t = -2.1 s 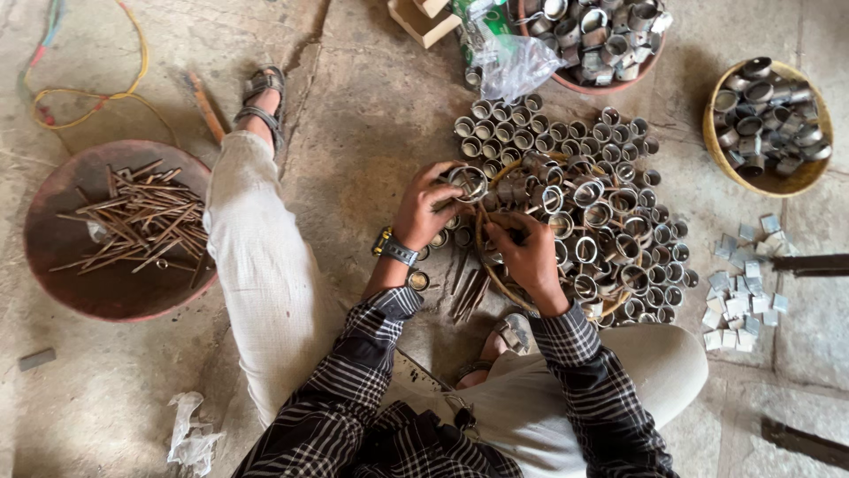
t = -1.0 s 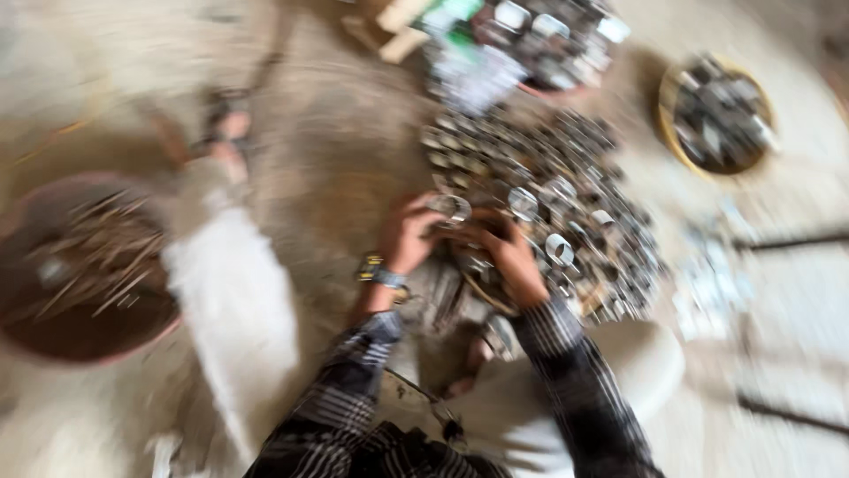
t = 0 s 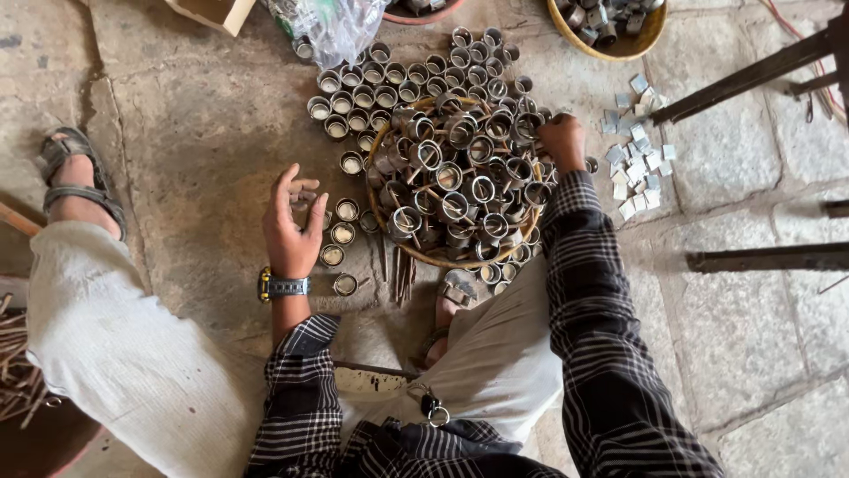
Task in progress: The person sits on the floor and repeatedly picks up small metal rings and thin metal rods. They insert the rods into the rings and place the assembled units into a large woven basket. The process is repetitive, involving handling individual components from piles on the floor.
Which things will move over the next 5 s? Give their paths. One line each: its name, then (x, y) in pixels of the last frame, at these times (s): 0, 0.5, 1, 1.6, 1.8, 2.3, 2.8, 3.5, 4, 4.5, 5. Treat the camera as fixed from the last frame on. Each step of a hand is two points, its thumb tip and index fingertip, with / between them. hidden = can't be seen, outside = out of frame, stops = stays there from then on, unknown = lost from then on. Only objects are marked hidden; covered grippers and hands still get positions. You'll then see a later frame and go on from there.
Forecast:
steel ring with bracket: (332, 255) (332, 255) (332, 255) (320, 251) (312, 237) (286, 203) (312, 200) (326, 199) (325, 198) (284, 193) (305, 193)
thin copper-coloured rod: hidden hidden hidden hidden hidden (369, 248) (375, 187) (374, 188) (371, 185) (342, 210) (346, 207)
left hand: (322, 195)/(295, 165) (313, 196)/(294, 174) (311, 249)/(304, 237) (329, 255)/(325, 250) (324, 235)/(320, 236) (293, 193)/(300, 188) (307, 192)/(325, 188) (353, 211)/(342, 198) (348, 210)/(341, 199) (322, 200)/(306, 192) (332, 205)/(326, 195)
right hand: (540, 126)/(544, 127) (532, 142)/(543, 142) (422, 195)/(422, 192) (359, 252)/(369, 229) (356, 266)/(371, 253) (364, 261)/(355, 255) (373, 212)/(373, 199) (362, 202)/(365, 192) (367, 200)/(366, 190) (362, 225)/(352, 210) (367, 221)/(360, 208)

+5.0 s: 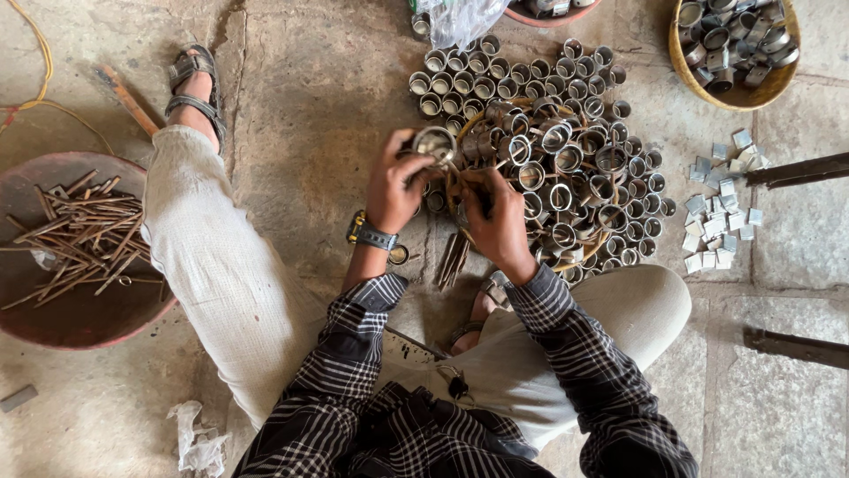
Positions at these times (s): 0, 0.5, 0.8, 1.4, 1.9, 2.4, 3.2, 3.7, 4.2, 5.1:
steel ring with bracket: (435, 146) (447, 153) (446, 156) (452, 158) (466, 172) (589, 210) hidden hidden hidden hidden
thin copper-coloured rod: (454, 173) (463, 177) (462, 179) (465, 169) (461, 160) (594, 210) hidden hidden hidden hidden
steel ring with bracket: (393, 183) (393, 183) (393, 183) (393, 183) (393, 183) (393, 183) (393, 183) (393, 183) (381, 190) (417, 154)
thin copper-coloured rod: hidden hidden hidden hidden hidden hidden hidden hidden (427, 270) (445, 194)
left hand: (433, 169)/(434, 158) (436, 179)/(443, 163) (439, 181)/(443, 166) (448, 184)/(448, 168) (459, 196)/(465, 177) (416, 147)/(391, 105) (389, 212)/(383, 183) (392, 215)/(380, 193) (393, 201)/(388, 195) (419, 165)/(413, 149)
right hand: (469, 191)/(466, 177) (471, 202)/(465, 172) (475, 201)/(469, 173) (477, 193)/(488, 181) (479, 180)/(482, 175) (600, 206)/(602, 199) (516, 233)/(509, 223) (435, 250)/(449, 250) (423, 272)/(441, 274) (464, 222)/(458, 213)

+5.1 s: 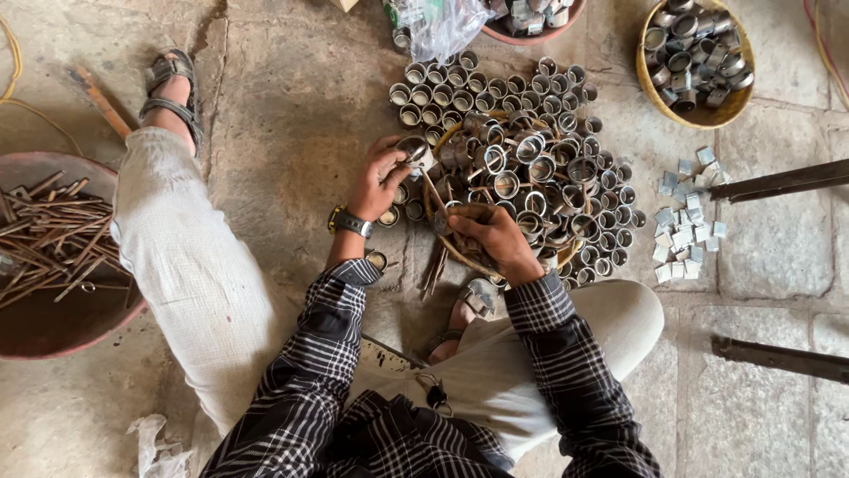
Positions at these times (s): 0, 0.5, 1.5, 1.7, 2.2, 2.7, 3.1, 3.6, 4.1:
steel ring with bracket: (414, 154) (415, 147) (448, 163) (449, 165) (470, 183) (516, 176) (549, 191) hidden hidden
thin copper-coloured rod: (436, 197) (441, 190) (457, 191) (458, 190) (456, 170) (511, 180) (547, 195) hidden hidden
left hand: (410, 170)/(404, 154) (412, 163)/(409, 150) (441, 185)/(446, 169) (442, 185)/(447, 171) (444, 204)/(460, 190) (447, 173)/(427, 125) (385, 143)/(368, 109) (386, 205)/(384, 189) (381, 224)/(380, 215)
right hand: (455, 222)/(448, 215) (459, 215)/(450, 209) (469, 209)/(468, 197) (469, 209)/(467, 195) (481, 198)/(486, 193) (524, 184)/(524, 182) (550, 194)/(561, 204) (493, 227)/(496, 228) (425, 258)/(442, 254)

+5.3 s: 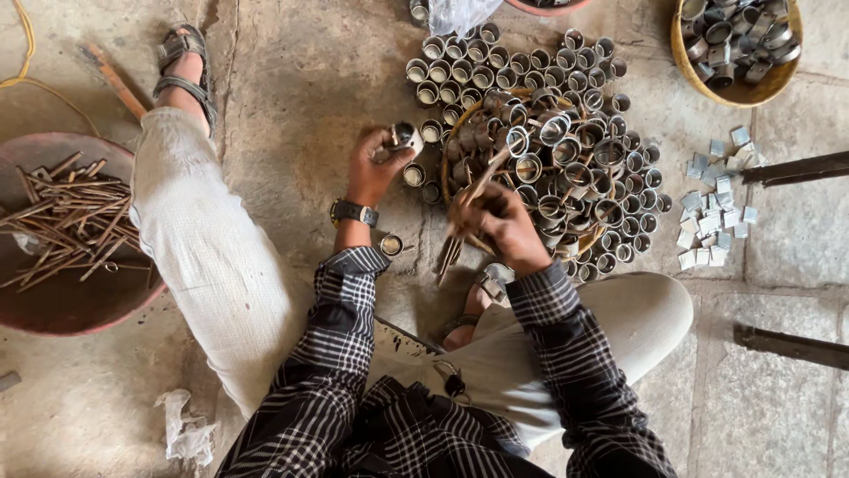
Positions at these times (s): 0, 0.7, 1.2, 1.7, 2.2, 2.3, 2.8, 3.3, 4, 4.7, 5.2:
steel ring with bracket: (403, 138) (446, 134) (466, 142) (434, 127) (458, 136) (460, 135) (476, 140) (522, 154) (615, 141) (596, 135) hidden
thin copper-coloured rod: (483, 179) (502, 197) (498, 210) (480, 186) (468, 166) (468, 167) (465, 164) (463, 143) (605, 146) hidden hidden
left hand: (413, 152)/(400, 139) (459, 163)/(444, 144) (470, 174)/(459, 154) (447, 154)/(434, 136) (456, 165)/(450, 148) (454, 165)/(448, 149) (455, 167)/(452, 155) (467, 186)/(482, 164) (440, 154)/(413, 91) (434, 154)/(415, 98) (408, 173)/(403, 156)
right hand: (468, 211)/(465, 202) (483, 186)/(491, 183) (479, 186)/(492, 189) (483, 208)/(489, 170) (484, 191)/(478, 164) (484, 193)/(478, 166) (484, 189)/(477, 172) (501, 172)/(500, 167) (615, 143)/(624, 138) (594, 136)/(604, 125) (584, 127)/(582, 134)

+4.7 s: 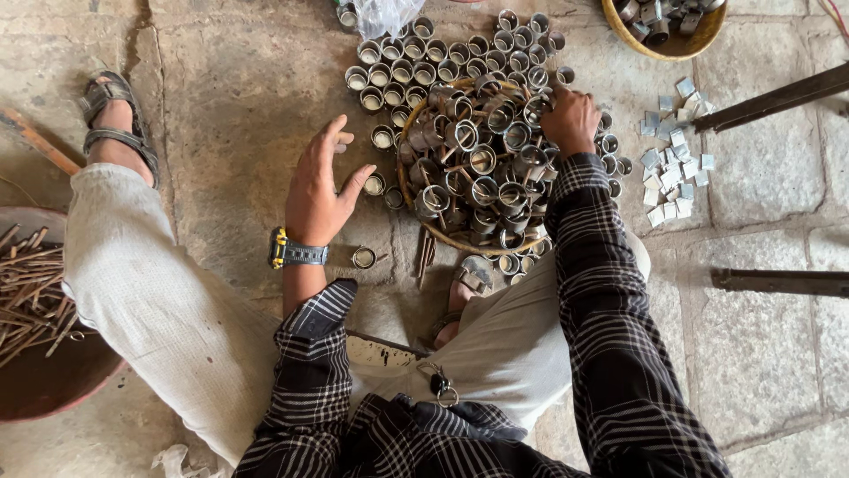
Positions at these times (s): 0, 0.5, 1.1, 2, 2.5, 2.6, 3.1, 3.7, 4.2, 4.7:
steel ring with bracket: (374, 185) (374, 185) (338, 192) (297, 193) (319, 181) (311, 180) (303, 178) (300, 176) (325, 178) (368, 194)
thin copper-coloured rod: hidden hidden hidden (401, 224) (392, 207) (392, 206) (389, 206) (390, 202) (392, 193) (394, 169)
left hand: (374, 168)/(339, 116) (365, 182)/(356, 166) (356, 191)/(348, 186) (334, 166)/(320, 156) (346, 161)/(339, 156) (339, 159)/(332, 156) (333, 156)/(337, 150) (360, 167)/(344, 157) (382, 174)/(366, 157) (397, 195)/(388, 183)
right hand: (544, 107)/(552, 94) (527, 104)/(528, 111) (412, 256)/(427, 245) (410, 242)/(405, 239) (400, 228)/(397, 227) (401, 228)/(397, 226) (400, 230)/(398, 223) (408, 219)/(401, 218) (410, 212)/(403, 201) (412, 194)/(420, 192)

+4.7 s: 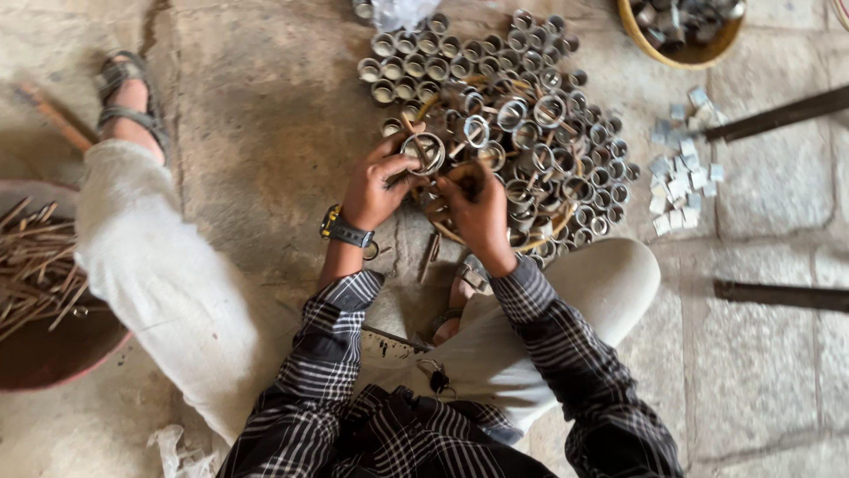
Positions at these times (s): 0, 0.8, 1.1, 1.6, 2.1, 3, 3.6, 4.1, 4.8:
steel ring with bracket: (423, 153) (440, 158) (506, 124) (508, 131) hidden hidden hidden hidden hidden
thin copper-coloured rod: (423, 151) (427, 138) (499, 125) (491, 135) hidden hidden hidden hidden hidden
dark steel ring with bracket: (397, 190) (397, 190) (397, 190) (397, 190) (366, 193) (332, 173) (319, 166) (355, 168) (368, 173)
thin copper-coloured rod: hidden hidden hidden hidden hidden (388, 266) (393, 201) (403, 201) (406, 196)
left hand: (423, 178)/(416, 164) (440, 189)/(436, 160) (400, 153)/(370, 111) (379, 190)/(371, 170) (376, 198)/(373, 189) (364, 164)/(360, 152) (361, 170)/(355, 161) (389, 180)/(381, 163) (391, 195)/(390, 176)
right hand: (438, 176)/(446, 176) (461, 164)/(461, 161) (514, 121)/(516, 112) (510, 127)/(510, 108) (415, 292)/(423, 292) (394, 273)/(401, 280) (419, 229)/(410, 222) (418, 223)/(415, 204) (422, 216)/(420, 199)

